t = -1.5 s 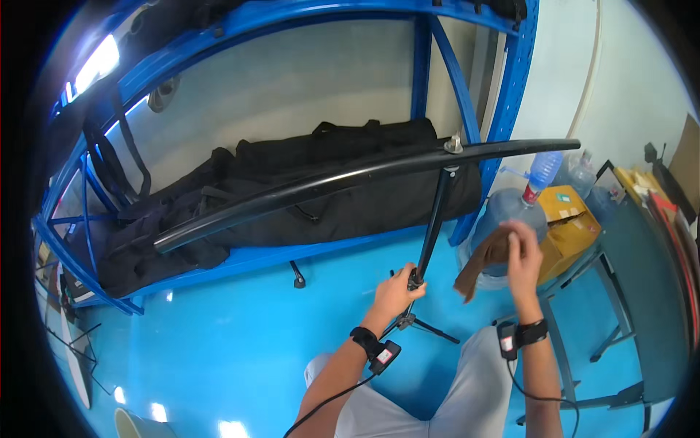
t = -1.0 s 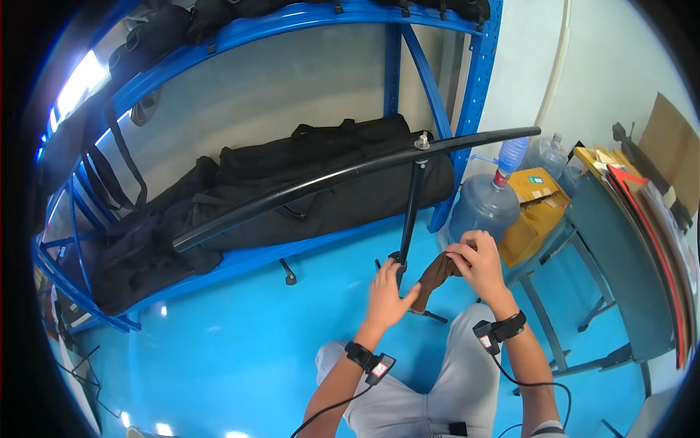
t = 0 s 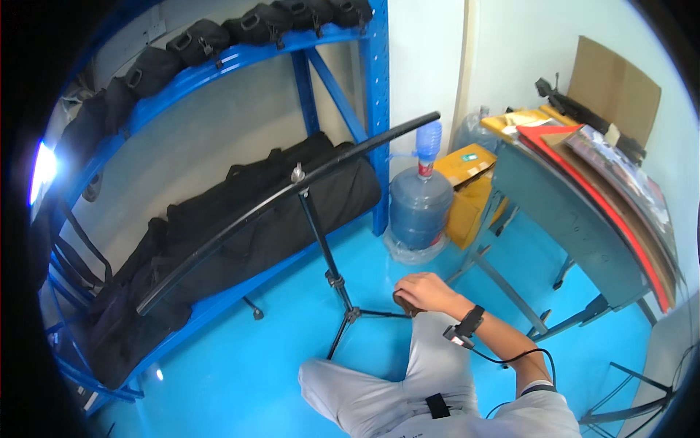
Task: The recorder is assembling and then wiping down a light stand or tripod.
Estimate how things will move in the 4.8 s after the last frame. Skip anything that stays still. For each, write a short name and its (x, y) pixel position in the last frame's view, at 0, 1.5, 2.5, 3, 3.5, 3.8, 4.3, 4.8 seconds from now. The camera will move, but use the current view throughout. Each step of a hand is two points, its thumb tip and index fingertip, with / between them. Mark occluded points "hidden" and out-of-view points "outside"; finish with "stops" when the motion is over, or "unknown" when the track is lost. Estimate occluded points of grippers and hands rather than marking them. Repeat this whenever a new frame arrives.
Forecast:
brown cloth: (405, 302) (399, 329) (339, 267) (305, 212) (336, 273) (338, 281) (419, 266) (366, 275)
left hand: (316, 436)/outside (322, 426)/(321, 426) (340, 285)/(322, 264) (297, 200)/(293, 190) (332, 276)/(329, 262) (335, 294)/(332, 273) (320, 269)/(320, 261) (333, 260)/(345, 272)
right hand: (400, 294)/(401, 291) (414, 325)/(414, 321) (359, 240)/(357, 236) (311, 188)/(315, 172) (345, 264)/(339, 254) (343, 280)/(338, 262) (419, 257)/(413, 250) (353, 262)/(353, 260)

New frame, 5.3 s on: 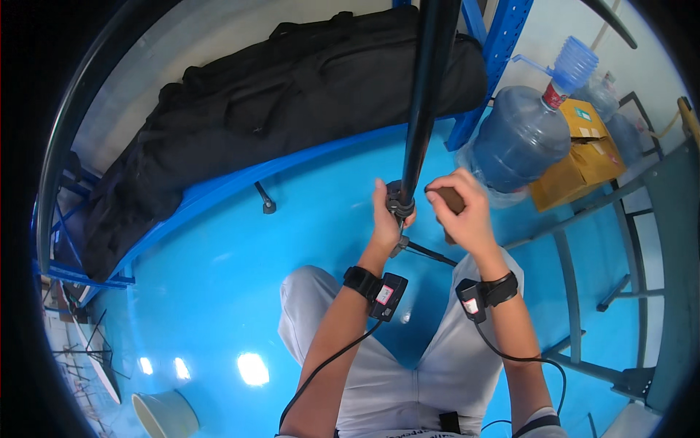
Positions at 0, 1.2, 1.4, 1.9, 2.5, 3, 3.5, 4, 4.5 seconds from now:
black tripod stand with crossbar: (405, 199) (421, 204) (420, 208) (422, 201) (414, 198) (422, 197) (420, 199) (408, 195) (401, 193)
brown cloth: (450, 203) (436, 206) (431, 202) (434, 201) (434, 214) (437, 213) (466, 206) (455, 210) (458, 208)
right hand: (432, 197)/(433, 188) (421, 201)/(421, 192) (420, 198)/(422, 188) (421, 198)/(429, 181) (420, 205)/(433, 196) (420, 205)/(433, 201) (420, 221)/(422, 218) (412, 221)/(412, 221) (420, 220)/(416, 214)

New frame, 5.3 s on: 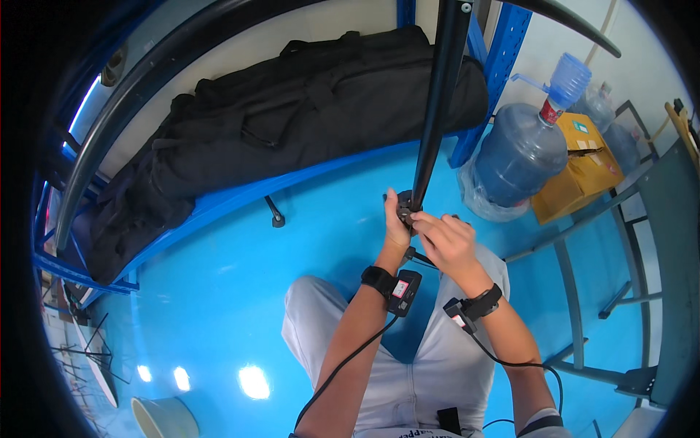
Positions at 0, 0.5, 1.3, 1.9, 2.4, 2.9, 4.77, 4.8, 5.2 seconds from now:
black tripod stand with crossbar: (413, 205) (410, 204) (322, 167) (363, 156) (402, 165) (404, 201) (406, 209) (406, 208) (401, 216)
brown cloth: (451, 221) (462, 241) (451, 235) (468, 236) (511, 228) (637, 161) (444, 243) (444, 243) (436, 231)
left hand: (386, 187)/(415, 205) (384, 184)/(415, 208) (297, 163)/(336, 168) (355, 159)/(374, 162) (401, 173)/(400, 172) (412, 204)/(398, 199) (418, 219)/(414, 195) (418, 219)/(413, 195) (412, 229)/(410, 212)
right hand: (427, 230)/(423, 223) (460, 236)/(461, 233) (452, 235)/(450, 232) (463, 226)/(464, 221) (506, 200)/(514, 193) (633, 117)/(657, 113) (423, 206)/(422, 202) (424, 203)/(423, 199) (417, 198)/(418, 192)

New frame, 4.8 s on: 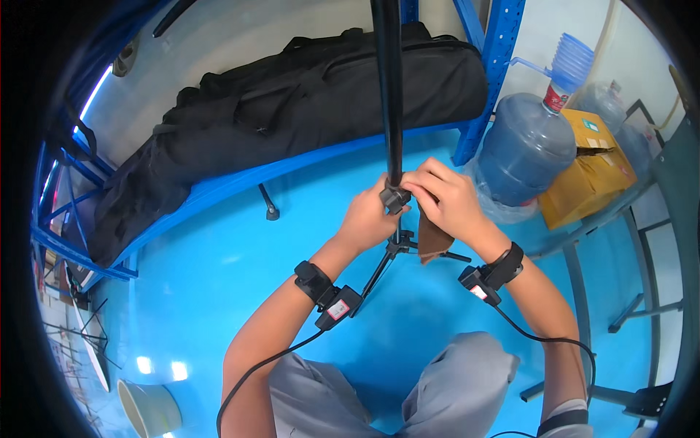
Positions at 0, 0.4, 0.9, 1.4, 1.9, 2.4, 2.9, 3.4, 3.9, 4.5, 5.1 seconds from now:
black tripod stand with crossbar: (395, 197) (389, 205) (379, 206) (379, 205) (378, 205) (380, 203) (396, 185) (398, 186) (430, 208) stops
brown cloth: (433, 233) (423, 219) (419, 230) (412, 224) (408, 227) (409, 232) (389, 246) (399, 237) (462, 242) (453, 258) (448, 239)
left hand: (408, 209)/(404, 183) (401, 220)/(399, 201) (388, 222)/(390, 201) (389, 223)/(393, 194) (387, 221)/(392, 194) (389, 218)/(393, 191) (390, 217)/(391, 196) (396, 216)/(395, 196) (427, 226)/(422, 205) (434, 219)/(423, 201) (429, 219)/(418, 203)
right hand: (411, 188)/(410, 183) (402, 181)/(404, 176) (399, 201)/(392, 193) (398, 200)/(390, 192) (397, 201)/(389, 195) (395, 200)/(389, 194) (380, 217)/(374, 207) (400, 222)/(390, 209) (459, 216)/(459, 208) (443, 226)/(441, 213) (436, 205)/(439, 200)

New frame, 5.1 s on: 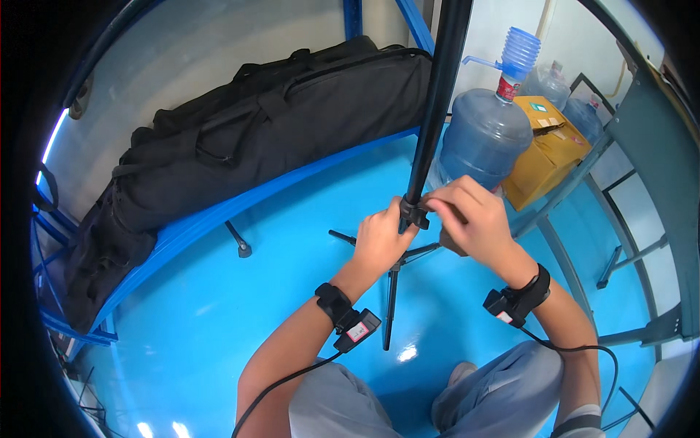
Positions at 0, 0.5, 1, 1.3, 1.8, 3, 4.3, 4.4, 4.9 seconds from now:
black tripod stand with crossbar: (412, 211) (423, 192) (428, 206) (429, 209) (420, 212) (360, 186) stops
brown cloth: (452, 232) (427, 248) (439, 250) (468, 216) (454, 245) (417, 273) (393, 246) (392, 247) (401, 275)
left hand: (418, 222)/(403, 208) (419, 228)/(408, 203) (427, 226)/(415, 203) (426, 226)/(412, 208) (421, 224)/(407, 206) (409, 285)/(405, 275) (386, 255)/(384, 245) (389, 253)/(386, 244) (393, 293)/(389, 289)
right hand: (433, 203)/(435, 197) (428, 227)/(420, 205) (444, 206)/(444, 202) (465, 197)/(467, 192) (443, 206)/(446, 201) (430, 276)/(432, 263) (399, 254)/(398, 236) (397, 255)/(397, 237) (402, 283)/(403, 274)

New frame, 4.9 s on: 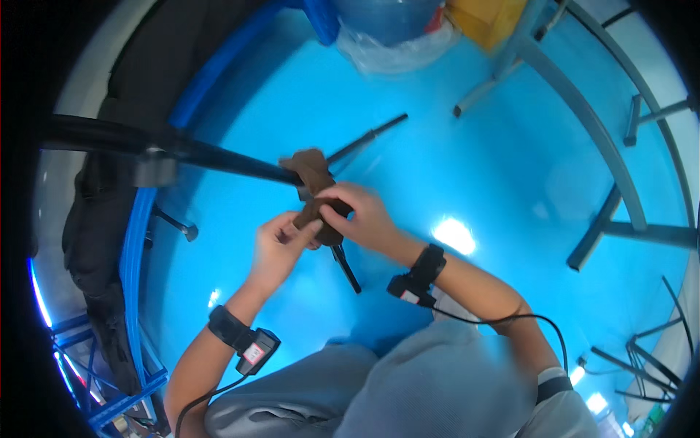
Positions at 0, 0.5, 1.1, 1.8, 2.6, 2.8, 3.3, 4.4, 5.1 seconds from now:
black tripod stand with crossbar: (159, 155) (159, 155) (159, 155) (137, 253) (128, 253) (132, 243) (147, 229) (256, 146) (267, 136)
brown cloth: (317, 197) (331, 243) (360, 215) (400, 167) (367, 178) (307, 153) (316, 178) (351, 173) (340, 211)
left hand: (315, 227)/(313, 221) (317, 245)/(318, 237) (312, 224)/(316, 211) (303, 171)/(303, 181) (294, 167)/(299, 178) (298, 164)/(303, 174) (293, 162)/(300, 170) (310, 197)/(307, 190) (311, 194)/(307, 192)
right hand: (320, 211)/(318, 197) (337, 234)/(339, 225) (360, 204)/(358, 184) (384, 131)/(384, 134) (314, 168)/(314, 168) (308, 160)/(308, 154) (308, 181)/(304, 176) (346, 190)/(336, 178) (330, 207)/(324, 198)

